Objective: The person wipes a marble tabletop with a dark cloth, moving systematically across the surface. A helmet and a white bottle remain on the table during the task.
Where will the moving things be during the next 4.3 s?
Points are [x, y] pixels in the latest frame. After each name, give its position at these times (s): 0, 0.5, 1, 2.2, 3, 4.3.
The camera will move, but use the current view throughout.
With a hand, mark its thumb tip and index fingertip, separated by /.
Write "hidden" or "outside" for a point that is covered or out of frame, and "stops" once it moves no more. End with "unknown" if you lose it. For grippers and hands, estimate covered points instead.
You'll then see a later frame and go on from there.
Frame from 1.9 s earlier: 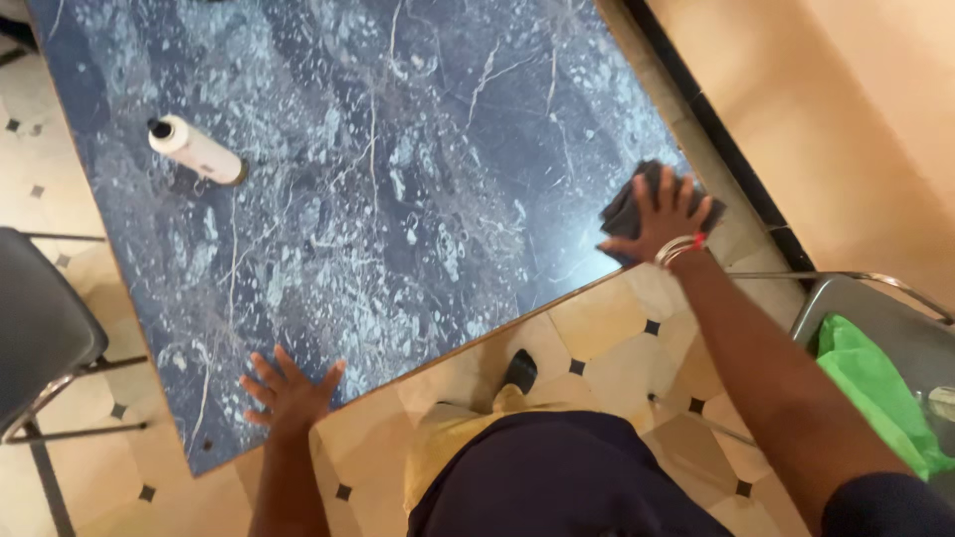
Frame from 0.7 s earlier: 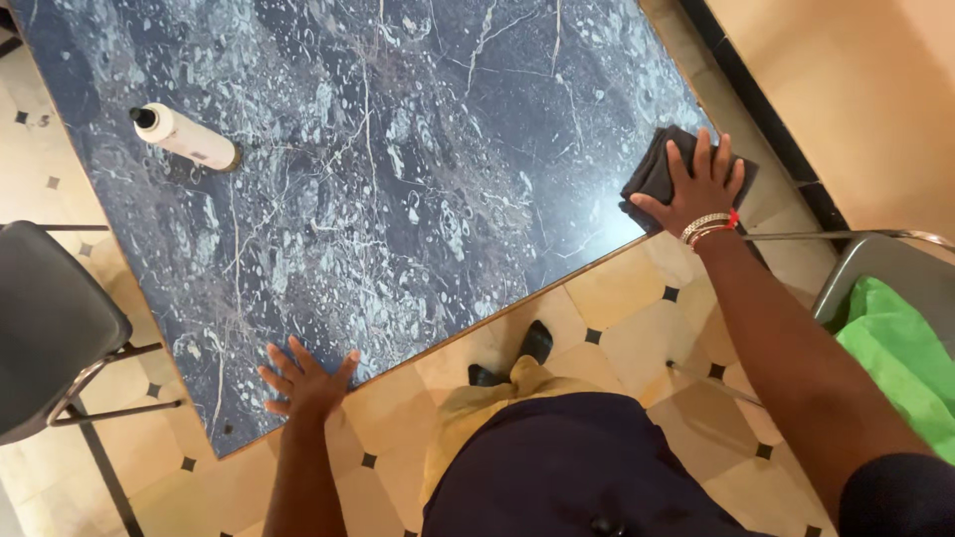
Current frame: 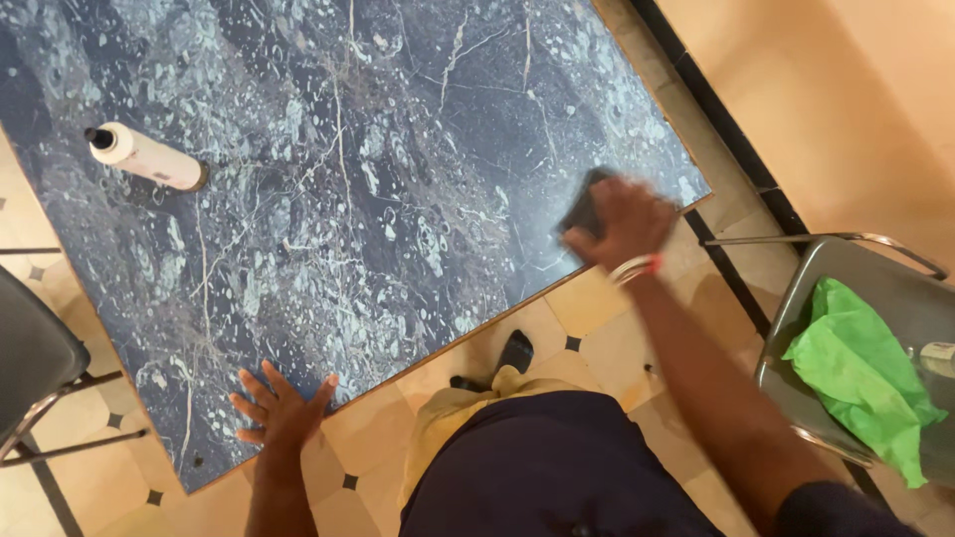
dark folded cloth: [604, 213] [662, 194] [468, 332] [369, 368] [374, 366] [423, 357]
left hand: [336, 380]/[262, 365] [339, 376]/[264, 360] [330, 392]/[260, 372] [316, 412]/[296, 361] [310, 419]/[273, 377] [287, 405]/[296, 404]
right hand: [570, 244]/[600, 201] [614, 212]/[669, 162] [463, 393]/[427, 333] [357, 416]/[330, 356] [366, 414]/[339, 344] [414, 405]/[406, 334]

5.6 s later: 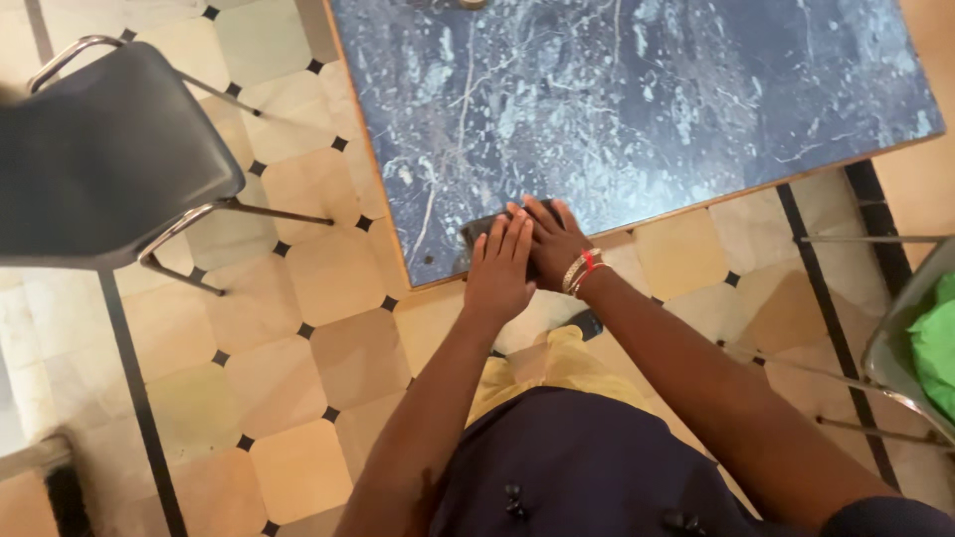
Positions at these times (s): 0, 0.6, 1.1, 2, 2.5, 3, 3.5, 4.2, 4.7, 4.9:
dark folded cloth: [510, 234] [449, 269] [514, 262] [645, 236] [747, 227] [753, 263] [730, 260] [708, 264] [663, 193] [644, 133]
left hand: [534, 282]/[530, 218] [474, 304]/[456, 241] [544, 294]/[537, 229] [666, 263]/[670, 199] [762, 262]/[793, 195] [775, 282]/[796, 241] [756, 281]/[731, 229] [732, 259]/[700, 234] [675, 170]/[653, 152] [644, 140]/[609, 129]
right hand: [523, 278]/[511, 218] [677, 276]/[717, 209] [667, 280]/[699, 213] [679, 325]/[704, 275] [713, 348]/[735, 319] [737, 321]/[779, 282] [739, 340]/[748, 270] [711, 281]/[719, 238] [663, 191]/[653, 185] [643, 125]/[631, 126]

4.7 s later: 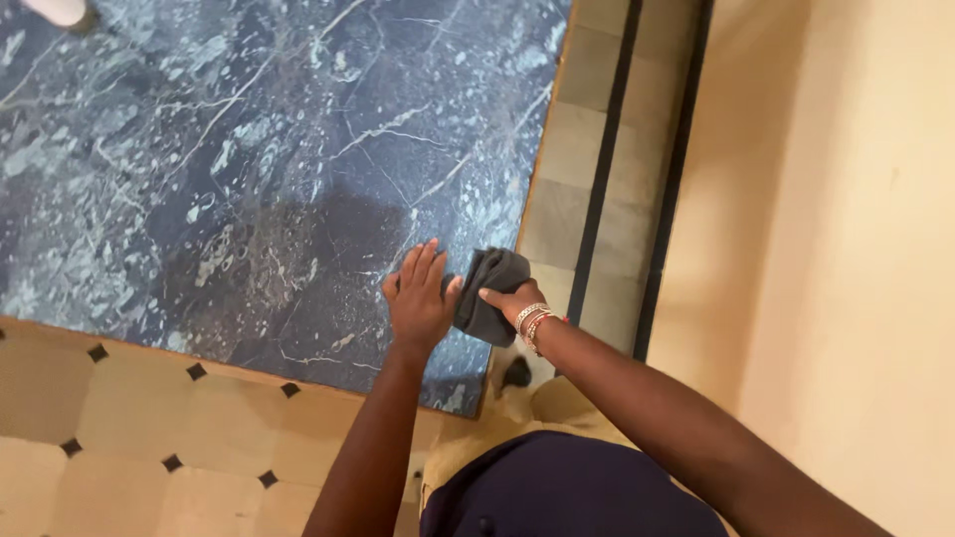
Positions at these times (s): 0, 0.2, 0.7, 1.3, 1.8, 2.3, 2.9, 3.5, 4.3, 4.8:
dark folded cloth: [491, 294] [499, 231] [501, 145] [530, 20] outside outside outside outside outside outside
left hand: [457, 278]/[442, 254] [447, 239]/[415, 218] [441, 207]/[392, 187] [480, 57]/[431, 41] outside outside outside outside outside outside
right hand: [482, 293]/[494, 283] [489, 223]/[499, 219] [489, 129]/[514, 141] outside/[535, 13] outside outside outside outside outside outside

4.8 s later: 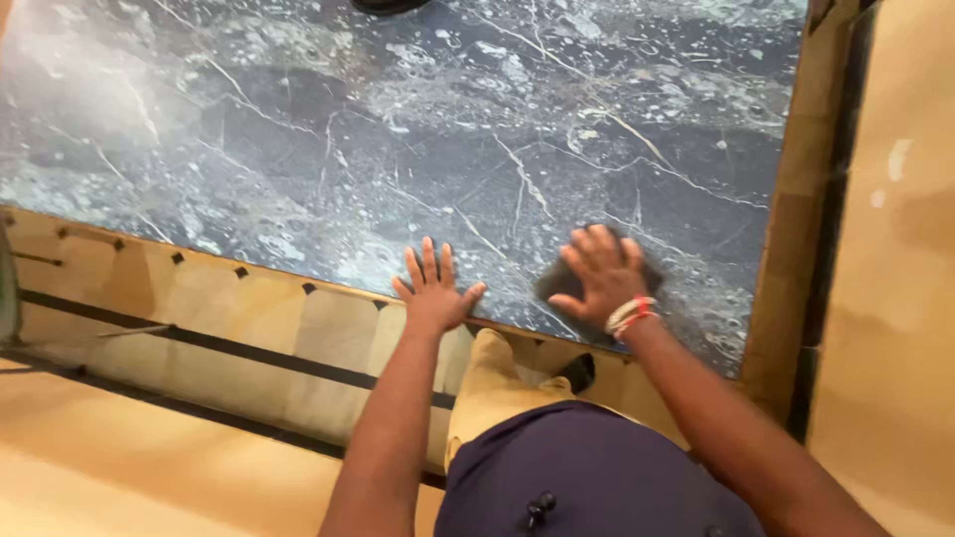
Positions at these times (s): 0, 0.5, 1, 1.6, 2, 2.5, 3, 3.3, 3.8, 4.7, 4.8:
dark folded cloth: [597, 283] [690, 261] [562, 259] [415, 248] [417, 223] [505, 235] [395, 256] [417, 292] [408, 294] [715, 319] [710, 315]
left hand: [483, 287]/[444, 246] [481, 282]/[441, 240] [410, 325]/[394, 280] [260, 250]/[227, 216] [253, 240]/[219, 204] [255, 245]/[222, 203] [259, 244]/[224, 205] [256, 243]/[221, 211] [264, 246]/[231, 214] [427, 311]/[380, 261] [440, 320]/[393, 265]
right hand: [556, 298]/[571, 245] [654, 232]/[705, 211] [540, 275]/[558, 230] [394, 275]/[418, 220] [389, 241]/[425, 190] [469, 234]/[533, 203] [366, 292]/[390, 230] [399, 333]/[401, 261] [381, 331]/[394, 263] [669, 310]/[757, 287] [667, 305]/[754, 281]

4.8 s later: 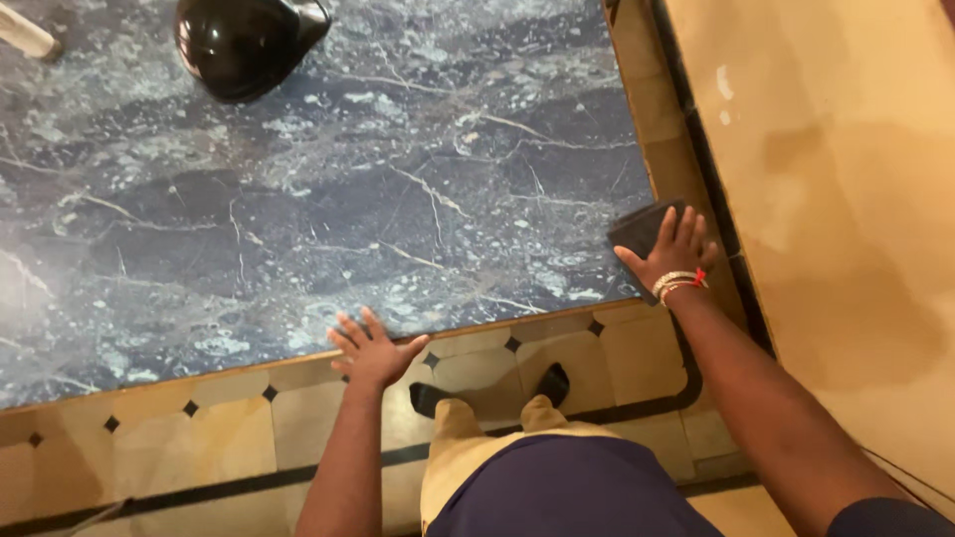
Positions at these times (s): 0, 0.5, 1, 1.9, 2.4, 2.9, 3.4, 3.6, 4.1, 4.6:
dark folded cloth: [654, 246] [556, 290] [644, 276] [461, 310] [351, 327] [231, 352] [58, 366] [45, 351] [174, 290] [227, 302]
left hand: [427, 341]/[363, 308] [450, 361]/[393, 310] [450, 368]/[393, 306] [389, 387]/[367, 335] [265, 400]/[225, 362] [189, 416]/[141, 384] [70, 442]/[19, 426] [20, 422]/outside outside outside
right hand: [618, 251]/[674, 207] [534, 336]/[536, 273] [638, 319]/[620, 261] [459, 349]/[436, 287] [350, 367]/[321, 305] [233, 391]/[189, 331] [58, 409]/[9, 351] [33, 389]/outside [153, 298]/[173, 241] [191, 290]/[253, 253]

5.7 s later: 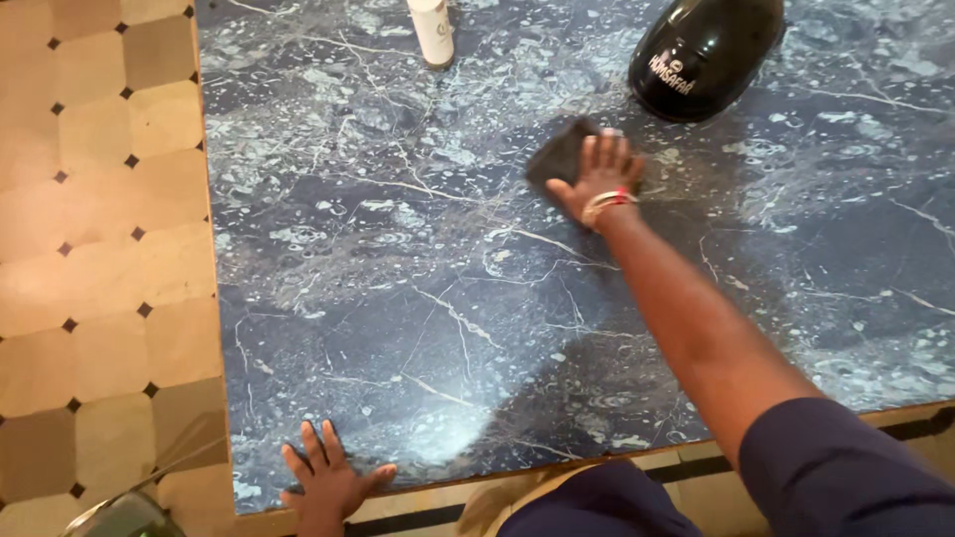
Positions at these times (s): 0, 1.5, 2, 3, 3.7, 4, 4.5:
dark folded cloth: [577, 167] [539, 414] [370, 450] [329, 493] [403, 450] [323, 477] [470, 456]
left hand: [392, 465]/[326, 427] [305, 471]/[264, 428] [308, 475]/[274, 427] [290, 464]/[277, 425] [268, 466]/[252, 430] stops
right hand: [550, 178]/[593, 133] [503, 423]/[538, 371] [343, 490]/[344, 423] outside/[296, 470] [380, 488]/[380, 420] [303, 520]/[292, 451] [449, 491]/[456, 424]

